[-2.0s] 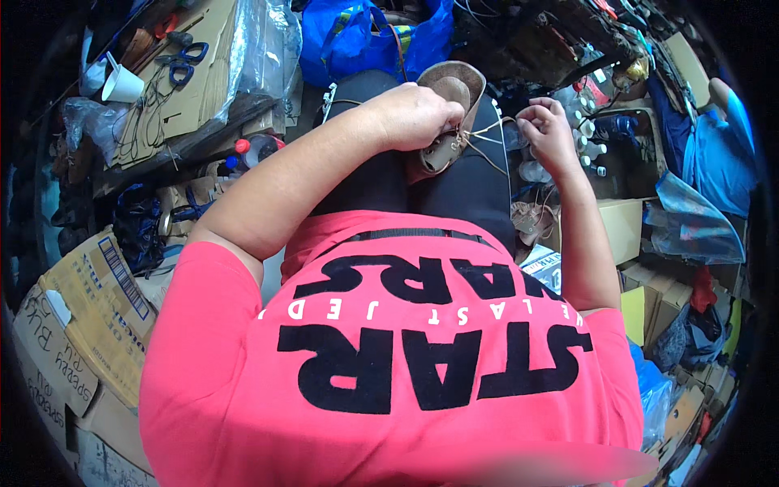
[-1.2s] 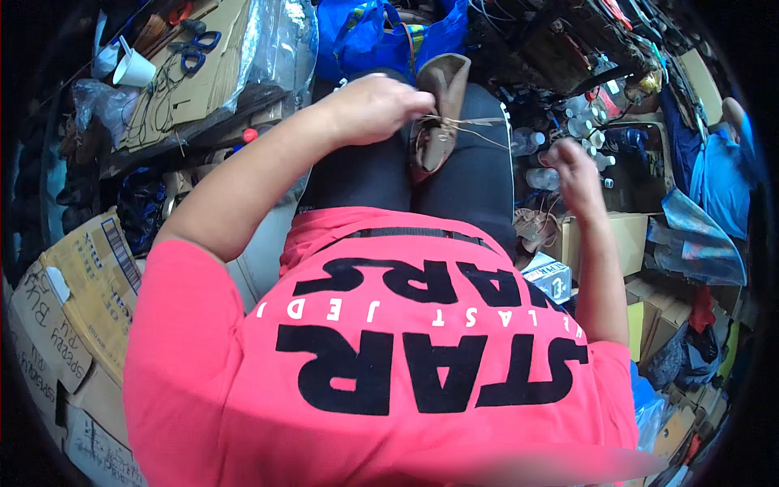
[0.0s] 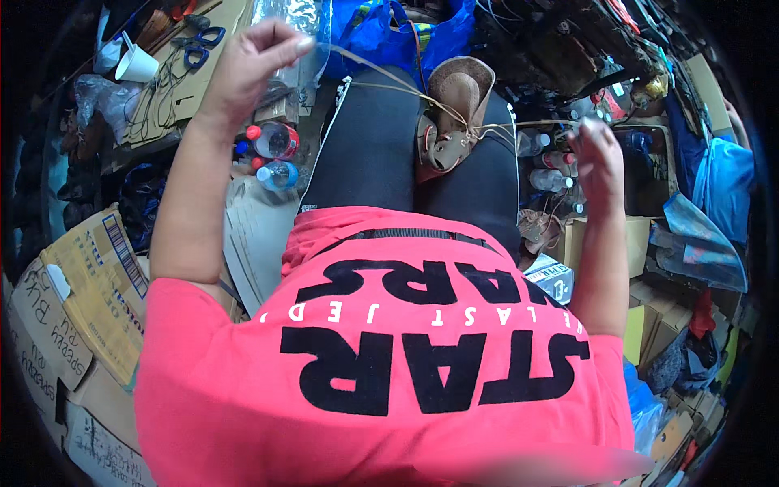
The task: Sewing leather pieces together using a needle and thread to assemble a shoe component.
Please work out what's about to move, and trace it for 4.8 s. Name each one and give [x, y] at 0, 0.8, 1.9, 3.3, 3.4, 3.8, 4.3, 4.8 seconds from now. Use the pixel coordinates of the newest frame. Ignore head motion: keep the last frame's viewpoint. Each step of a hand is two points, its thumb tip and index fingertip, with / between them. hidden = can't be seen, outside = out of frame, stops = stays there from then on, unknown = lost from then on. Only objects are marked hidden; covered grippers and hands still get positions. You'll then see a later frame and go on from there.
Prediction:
brown leather shoe upper: [454, 117] [454, 117] [459, 122] [457, 130] [463, 123] [456, 119] [456, 119] [462, 132]
tan sewing thread: [469, 125] [462, 123] [490, 135] [468, 136] [480, 138] [466, 127] [462, 125] [378, 97]
left hand: [300, 51]/[308, 54] [180, 66]/[174, 49] [468, 115]/[483, 84] [462, 112]/[485, 84] [450, 118]/[469, 82] [366, 52]/[352, 75] [352, 27]/[348, 56] [488, 122]/[486, 79]
right hand: [587, 121]/[579, 125] [616, 226]/[618, 212] [513, 131]/[511, 122] [482, 135]/[482, 131] [491, 135]/[490, 130] [552, 112]/[536, 112] [561, 142]/[549, 162] [487, 139]/[495, 138]

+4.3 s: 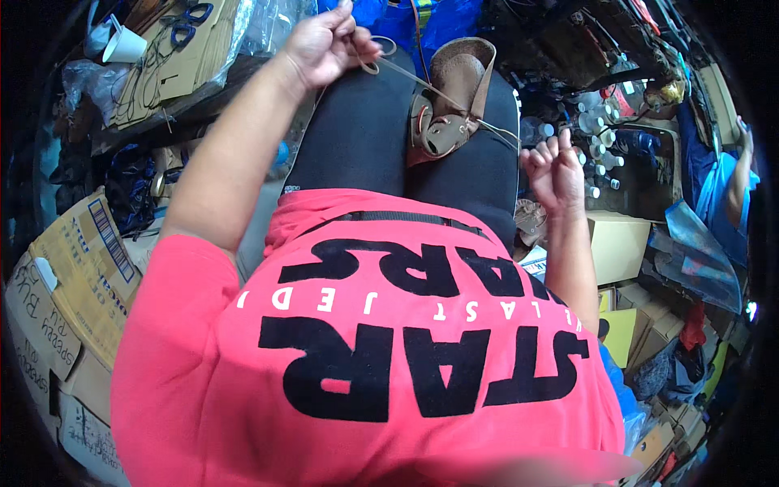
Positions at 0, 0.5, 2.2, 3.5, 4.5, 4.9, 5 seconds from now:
brown leather shoe upper: [453, 100] [460, 117] [458, 110] stops
tan sewing thread: [460, 108] [371, 74] [487, 124] [487, 131] [491, 131] [482, 122] [485, 124]
metal sewing needle: hidden hidden [486, 114] [471, 107] [476, 110] [466, 107] [466, 106]
metal sewing needle: hidden hidden hidden [461, 102] [469, 106] [491, 117] [492, 116]
left hand: [345, 0]/[339, 31] [489, 107]/[490, 60] [471, 108]/[493, 98] [436, 97]/[455, 95] [445, 98]/[462, 99] [449, 104]/[462, 99] [453, 104]/[460, 99]
right hand: [566, 134]/[552, 155] [487, 125]/[496, 124] [506, 134]/[491, 117] [511, 134]/[488, 114] [506, 124]/[489, 112] [494, 131]/[488, 111] [491, 129]/[487, 109]

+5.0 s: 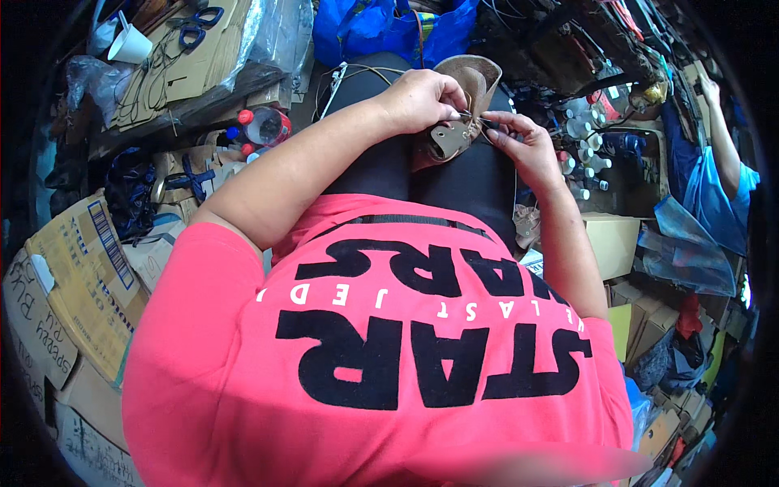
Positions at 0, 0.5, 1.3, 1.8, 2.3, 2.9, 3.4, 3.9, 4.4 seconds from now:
tan sewing thread: [482, 131] [486, 130] [496, 120] [478, 115] [474, 104] [469, 117] [464, 114] [494, 127] [469, 121]
metal sewing needle: [465, 114] [464, 113] hidden hidden hidden hidden hidden [491, 120] [481, 124]
left hand: [453, 113]/[459, 108] [451, 112]/[444, 104] [458, 118]/[456, 112] [359, 79]/[364, 76] [446, 145]/[438, 138] [269, 43]/[273, 16] [302, 73]/[303, 74] [473, 116]/[479, 94] [469, 120]/[476, 115]
right hand: [488, 136]/[484, 118] [491, 127]/[496, 128] [518, 123]/[521, 115] [536, 144]/[534, 139] [495, 134]/[487, 124] [573, 194]/[580, 175] [554, 163]/[555, 161] [509, 125]/[506, 117] [493, 136]/[490, 126]

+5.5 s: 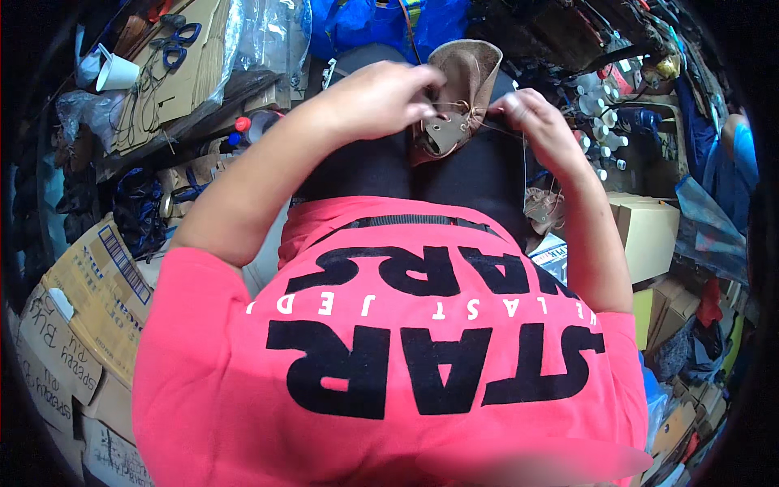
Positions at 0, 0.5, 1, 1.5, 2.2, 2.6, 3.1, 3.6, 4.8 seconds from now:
brown leather shoe upper: [458, 102] [449, 95] [449, 95] [471, 90] [469, 97] [471, 101] [455, 111] [456, 118] [456, 118]
tan sewing thread: [475, 119] [458, 98] [459, 102] [499, 134] [499, 134] [499, 134] [499, 134] [494, 133] [484, 130]
left hand: [419, 109]/[429, 87] outside/[356, 19] [297, 18]/[305, 38] [451, 142]/[450, 107] [445, 148]/[439, 125] [453, 159]/[440, 138] [467, 100]/[467, 72] [488, 109]/[489, 76] [475, 110]/[491, 100]
right hand: [493, 117]/[492, 108] [562, 78]/[552, 87] [554, 152]/[550, 144] [491, 80]/[506, 72] [494, 94]/[504, 91] [494, 98]/[501, 98] [486, 104]/[497, 92] [523, 153]/[544, 168] [509, 134]/[495, 122]

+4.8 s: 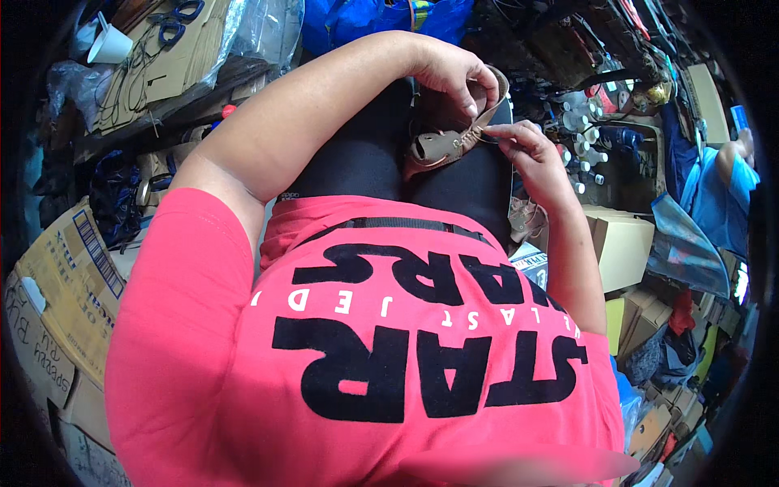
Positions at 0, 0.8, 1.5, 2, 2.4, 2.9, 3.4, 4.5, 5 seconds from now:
tan sewing thread: [482, 139] [477, 135] [471, 130] [470, 130] [468, 130] [466, 126] [468, 119] [461, 120] [468, 116]
metal sewing needle: [482, 129] [463, 117] [468, 119] [466, 119] [469, 121] [461, 114] [457, 113] hidden hidden
metal sewing needle: hidden hidden [460, 114] [461, 115] [463, 116] [482, 123] [486, 123] hidden hidden
left hand: [472, 119]/[488, 111] [447, 71]/[470, 62] [442, 109]/[457, 108] [439, 107]/[455, 107] [451, 110]/[463, 110] [451, 117]/[456, 108] [442, 113]/[436, 104] [429, 109]/[429, 105] [440, 11]/[440, 32]
right hand: [501, 145]/[489, 132] [490, 140]/[486, 125] [503, 143]/[484, 125] [505, 140]/[484, 124] [498, 135]/[481, 120] [481, 135]/[478, 117] [495, 133]/[500, 132] [495, 134]/[492, 132] [574, 80]/[553, 76]

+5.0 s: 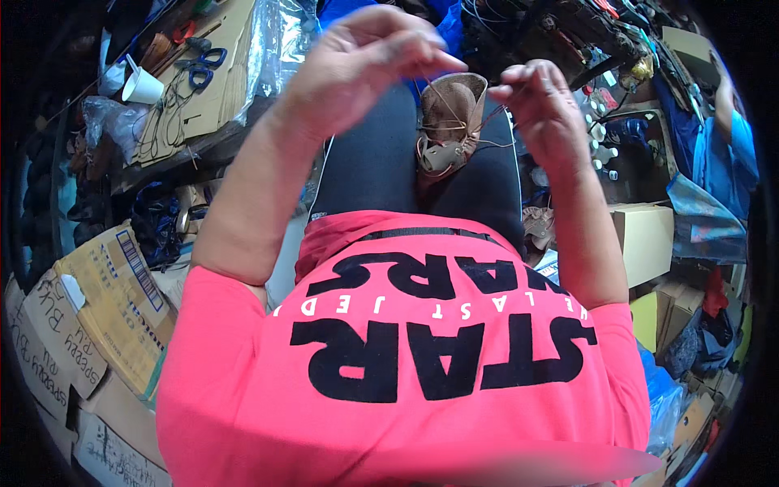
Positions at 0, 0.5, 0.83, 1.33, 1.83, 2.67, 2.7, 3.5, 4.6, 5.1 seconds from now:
tan sewing thread: [464, 128] [470, 132] [473, 136] [469, 131] [480, 139] [461, 136] [462, 136] [476, 144] [464, 121] [499, 154]
left hand: [409, 41]/[415, 58] [97, 110]/[92, 110] [355, 110]/[370, 69] [411, 123]/[396, 116] [429, 104]/[439, 67] [466, 130]/[471, 126] [464, 131]/[471, 126] [444, 127]/[443, 98] [386, 86]/[373, 68] [444, 171]/[441, 150]
right hand: [547, 74]/[528, 75] [667, 210]/[668, 200] [541, 161]/[542, 129] [512, 148]/[520, 157] [547, 145]/[540, 134] [490, 145]/[484, 135] [491, 146]/[483, 135] [489, 137]/[488, 126] [548, 154]/[550, 135] [479, 118]/[498, 109]

